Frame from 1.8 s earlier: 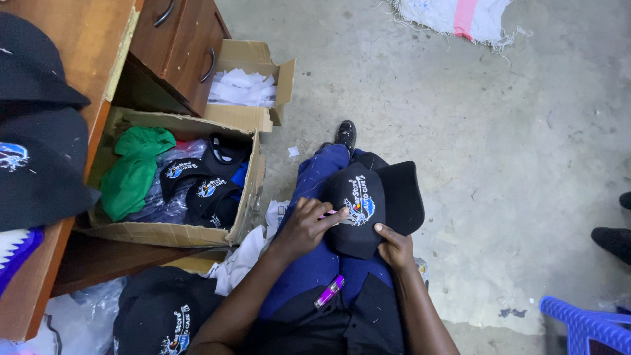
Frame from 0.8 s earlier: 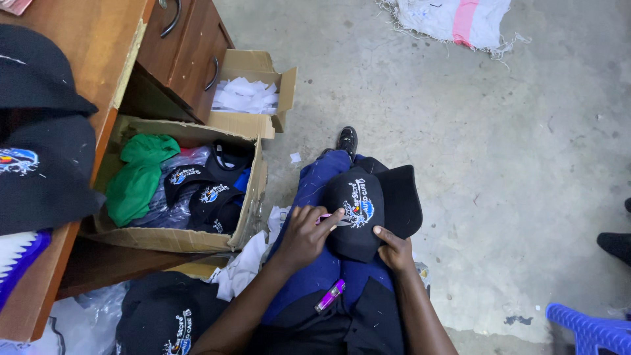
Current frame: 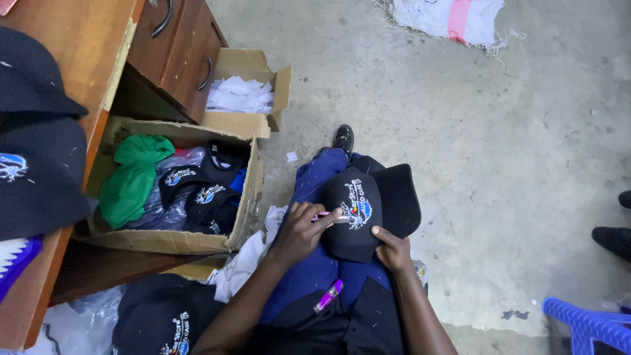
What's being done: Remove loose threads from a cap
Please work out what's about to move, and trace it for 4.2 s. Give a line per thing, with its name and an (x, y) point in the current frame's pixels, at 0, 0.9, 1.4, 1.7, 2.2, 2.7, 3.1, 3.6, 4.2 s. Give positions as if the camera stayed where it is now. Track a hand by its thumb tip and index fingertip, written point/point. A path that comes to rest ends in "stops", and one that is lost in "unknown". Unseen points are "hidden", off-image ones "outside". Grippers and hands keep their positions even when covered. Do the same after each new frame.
right hand: (363, 242)/(366, 225) (363, 241)/(368, 225) (368, 244)/(372, 227) (367, 247)/(370, 229) (384, 249)/(378, 224) (372, 252)/(367, 245) (385, 250)/(376, 228) (380, 248)/(374, 231) (365, 253)/(371, 239)

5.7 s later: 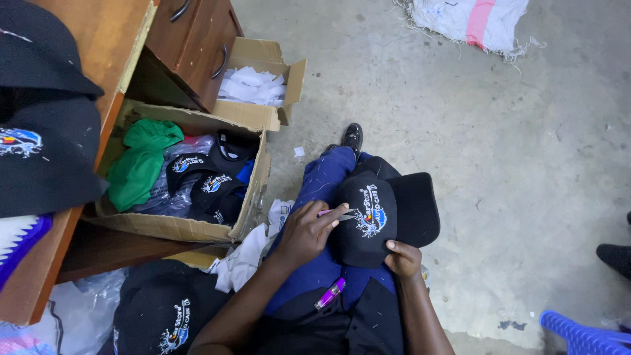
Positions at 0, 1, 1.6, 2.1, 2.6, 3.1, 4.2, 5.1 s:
black cap with embroidered logo: (383, 216) (379, 218) (380, 214) (390, 210) stops
small pink thread snips: (335, 214) (337, 213) (336, 217) (349, 218) (349, 215) (348, 217) (351, 216) (349, 220)
left hand: (338, 226)/(351, 211) (336, 225)/(349, 212) (338, 227)/(345, 210) (355, 229)/(354, 209) (352, 226)/(350, 206) (349, 232)/(352, 212) (357, 227)/(361, 211) (353, 233)/(354, 214)
right hand: (381, 251)/(379, 232) (384, 253)/(381, 227) (372, 252)/(375, 238) (363, 253)/(358, 239) (367, 248)/(359, 237) (369, 238)/(366, 224) (361, 241)/(359, 228) (364, 241)/(363, 230)

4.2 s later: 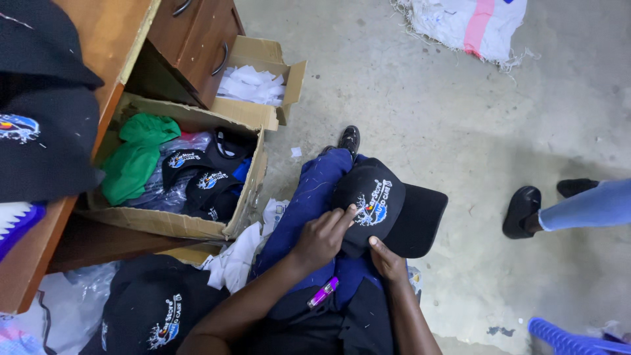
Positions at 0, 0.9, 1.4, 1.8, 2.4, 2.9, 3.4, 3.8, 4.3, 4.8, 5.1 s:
right hand: (355, 243)/(354, 230) (358, 243)/(357, 232) (354, 244)/(354, 229) (363, 245)/(362, 226) (361, 242)/(362, 224) (369, 241)/(372, 218) (356, 241)/(356, 223) (357, 239)/(357, 223) stops

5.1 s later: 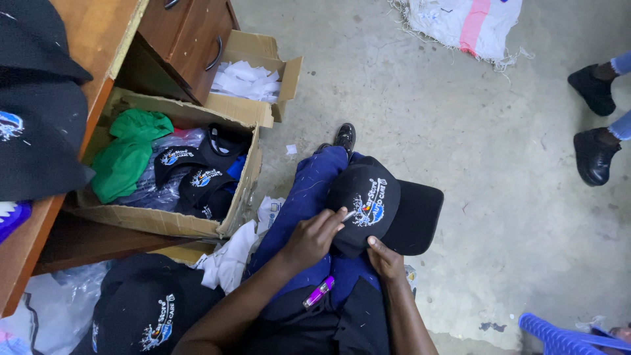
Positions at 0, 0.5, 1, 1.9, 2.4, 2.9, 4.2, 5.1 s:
right hand: (355, 241)/(358, 221) (357, 239)/(356, 224) (363, 241)/(365, 223) (360, 242)/(356, 233) (363, 247)/(360, 235) (355, 240)/(354, 229) (362, 240)/(364, 222) (358, 235)/(355, 224)

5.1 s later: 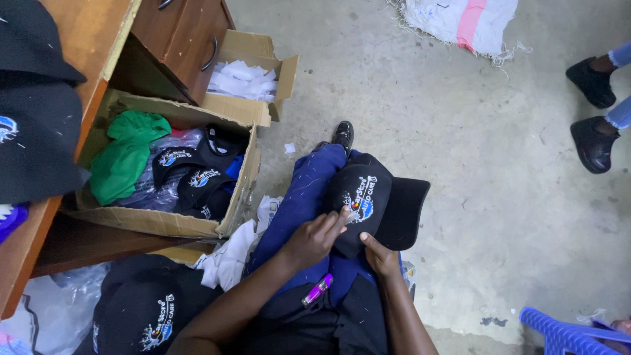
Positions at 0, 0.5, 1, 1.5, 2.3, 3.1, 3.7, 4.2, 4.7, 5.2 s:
right hand: (355, 233)/(352, 222) (356, 236)/(354, 228) (356, 236)/(353, 227) (354, 237)/(352, 228) (353, 239)/(351, 229) (352, 239)/(351, 226) (358, 240)/(357, 229) (356, 239)/(355, 228) (358, 245)/(361, 230) (359, 243)/(360, 231)

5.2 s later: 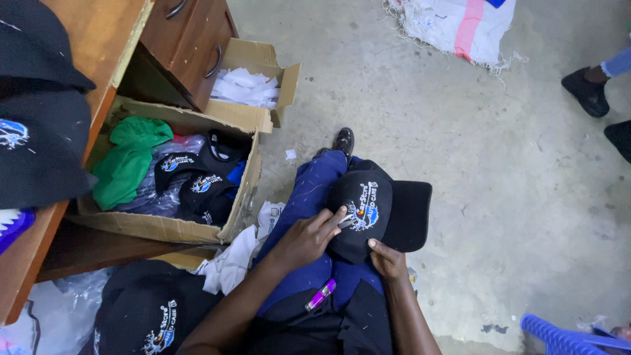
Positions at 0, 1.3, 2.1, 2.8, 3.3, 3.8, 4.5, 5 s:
right hand: (361, 245)/(362, 234) (357, 246)/(360, 232) (357, 242)/(357, 229) (359, 243)/(360, 231) (366, 245)/(366, 229) (372, 234)/(371, 220) (372, 231)/(376, 217) (370, 226)/(377, 213)

